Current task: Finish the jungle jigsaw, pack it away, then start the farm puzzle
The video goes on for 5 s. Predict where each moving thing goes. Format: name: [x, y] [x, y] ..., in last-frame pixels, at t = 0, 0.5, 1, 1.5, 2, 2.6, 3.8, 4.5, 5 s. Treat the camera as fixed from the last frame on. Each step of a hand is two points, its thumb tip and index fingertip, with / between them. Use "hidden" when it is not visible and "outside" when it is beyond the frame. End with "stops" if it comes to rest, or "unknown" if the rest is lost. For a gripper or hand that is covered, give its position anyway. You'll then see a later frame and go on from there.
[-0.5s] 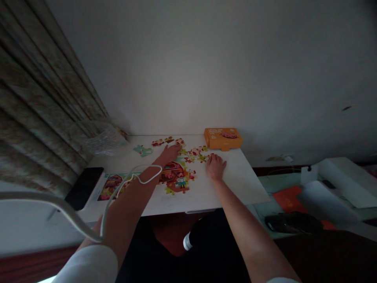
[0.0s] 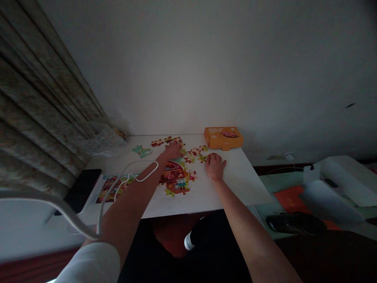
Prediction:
yellow-green puzzle piece: hidden [180, 146] [197, 163] [203, 159] [203, 158] [204, 158] [185, 169] stops
left hand: [182, 156]/[180, 149] [182, 149]/[182, 145] [194, 163]/[196, 161] [195, 165]/[197, 164] [190, 170]/[190, 163] [182, 186]/[184, 177] [182, 184]/[184, 178] [182, 184]/[185, 176] [186, 181]/[189, 174]
right hand: [209, 158]/[208, 156] [208, 158]/[208, 156] [200, 164]/[199, 161] [206, 159]/[205, 161] [205, 159]/[205, 161] [206, 160]/[206, 156] [188, 168]/[187, 164] [188, 169]/[184, 168] [189, 167]/[185, 165]

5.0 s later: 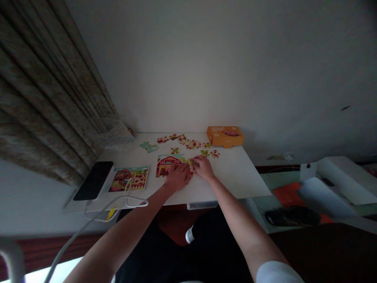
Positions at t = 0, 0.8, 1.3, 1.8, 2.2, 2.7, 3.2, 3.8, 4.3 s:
pink pig corner puzzle piece: hidden hidden hidden [165, 181] [163, 189] stops
left hand: [191, 174]/[193, 168] [165, 178]/[168, 168] [166, 175]/[166, 169] [159, 180]/[162, 178] [159, 188]/[165, 188] [165, 189]/[166, 187] [171, 180]/[176, 171] [170, 176]/[174, 170] [173, 152]/[177, 151]
right hand: [192, 162]/[189, 160] [195, 159]/[192, 158] [176, 182]/[175, 169] [176, 180]/[177, 168] [179, 177]/[179, 168] [179, 176]/[180, 168] [187, 166]/[187, 163] [199, 151]/[196, 148] [200, 153]/[198, 153]

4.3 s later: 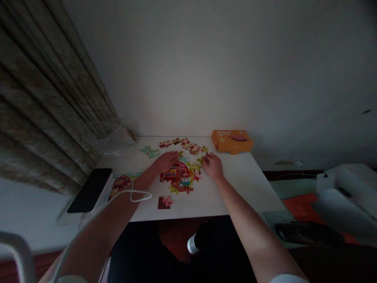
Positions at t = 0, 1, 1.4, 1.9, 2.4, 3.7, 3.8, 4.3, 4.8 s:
cream and green sheep puzzle piece: hidden hidden hidden [186, 144] [179, 143] [166, 184] [166, 185] [168, 184] [169, 184]
green and brown puzzle piece: [178, 154] hidden hidden hidden hidden [162, 153] stops
left hand: [176, 158]/[180, 157] [175, 149]/[175, 147] [179, 151]/[180, 148] [186, 146]/[186, 140] [179, 145]/[179, 145] [163, 184]/[167, 177] [163, 185]/[167, 178] [165, 188]/[169, 183] [167, 189]/[173, 183]
right hand: [204, 159]/[202, 158] [206, 156]/[206, 155] [202, 157]/[204, 152] [202, 157]/[206, 153] [202, 157]/[207, 152] [182, 188]/[181, 178] [182, 187]/[181, 177] [183, 184]/[183, 175] [183, 184]/[183, 175]

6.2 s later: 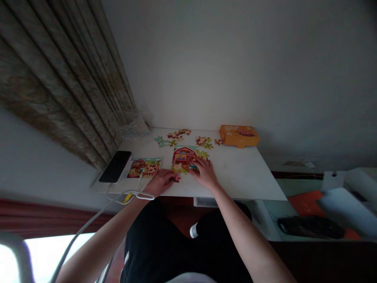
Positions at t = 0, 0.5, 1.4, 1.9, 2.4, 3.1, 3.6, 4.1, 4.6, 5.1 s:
cream puzzle piece with brown patch: hidden hidden hidden hidden [200, 142] [209, 158] [208, 163] stops
left hand: [172, 181]/[177, 177] [172, 182]/[178, 177] [178, 182]/[182, 177] [180, 183]/[184, 170] [180, 181]/[184, 171] [180, 181]/[184, 171] [184, 172]/[187, 166] [203, 162]/[204, 158] [200, 161]/[203, 158] [184, 165]/[187, 161]
right hand: [190, 170]/[190, 163] [190, 170]/[190, 163] [190, 171]/[190, 167] [196, 155]/[197, 155] [198, 144]/[200, 140] [206, 159]/[212, 157] [205, 166]/[210, 162] [203, 168]/[208, 160] [201, 169]/[204, 158] [204, 168]/[207, 160]

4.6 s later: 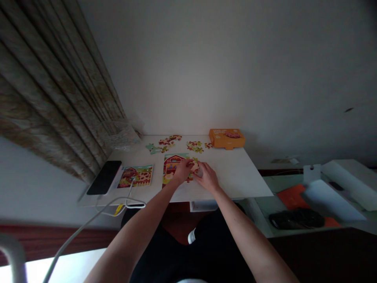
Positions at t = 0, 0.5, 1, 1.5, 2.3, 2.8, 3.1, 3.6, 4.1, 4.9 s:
cream puzzle piece with brown patch: [195, 167] [197, 167] [196, 168] [201, 164] [206, 167] [209, 166] [205, 168] [202, 171] stops
brown-spotted puzzle piece: [209, 145] [209, 145] [209, 145] [209, 145] [209, 145] [209, 145] [209, 145] [209, 145] [212, 151] [218, 161]
left hand: [192, 165]/[194, 162] [175, 170]/[179, 166] [171, 193]/[175, 177] [171, 191]/[174, 179] [180, 182]/[183, 176] [197, 178]/[197, 170] [194, 180]/[194, 173] [194, 180]/[194, 173] [194, 180]/[194, 174] [197, 182]/[198, 175]
right hand: [193, 173]/[195, 162] [196, 171]/[198, 163] [195, 172]/[197, 164] [198, 168]/[203, 162] [207, 172]/[208, 165] [209, 171]/[210, 164] [206, 172]/[207, 166] [207, 159]/[205, 155] unknown

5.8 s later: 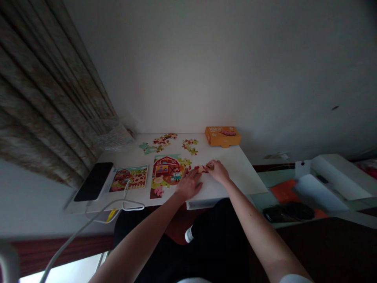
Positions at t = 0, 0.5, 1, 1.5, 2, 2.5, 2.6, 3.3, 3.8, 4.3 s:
cream puzzle piece with brown patch: [200, 169] [200, 169] [200, 169] [201, 170] [204, 178] [202, 181] stops
red and cream puzzle piece: [157, 141] [157, 141] [157, 141] [157, 141] [157, 141] [157, 141] [157, 141] [159, 139] [160, 138] [181, 152]
left hand: [201, 183]/[202, 175] [200, 182]/[201, 175] [200, 182]/[202, 175] [198, 176]/[200, 169] [201, 183]/[205, 181] [191, 180]/[192, 172] [186, 173]/[188, 167] [169, 141]/[164, 135] [163, 143]/[158, 134] [181, 158]/[180, 145]
right hand: [206, 167]/[208, 165] [210, 172]/[206, 165] [206, 172]/[205, 162] [211, 167]/[214, 160] [214, 169]/[211, 163] [214, 168]/[209, 165] [214, 169]/[208, 165] [212, 165]/[210, 164] stops

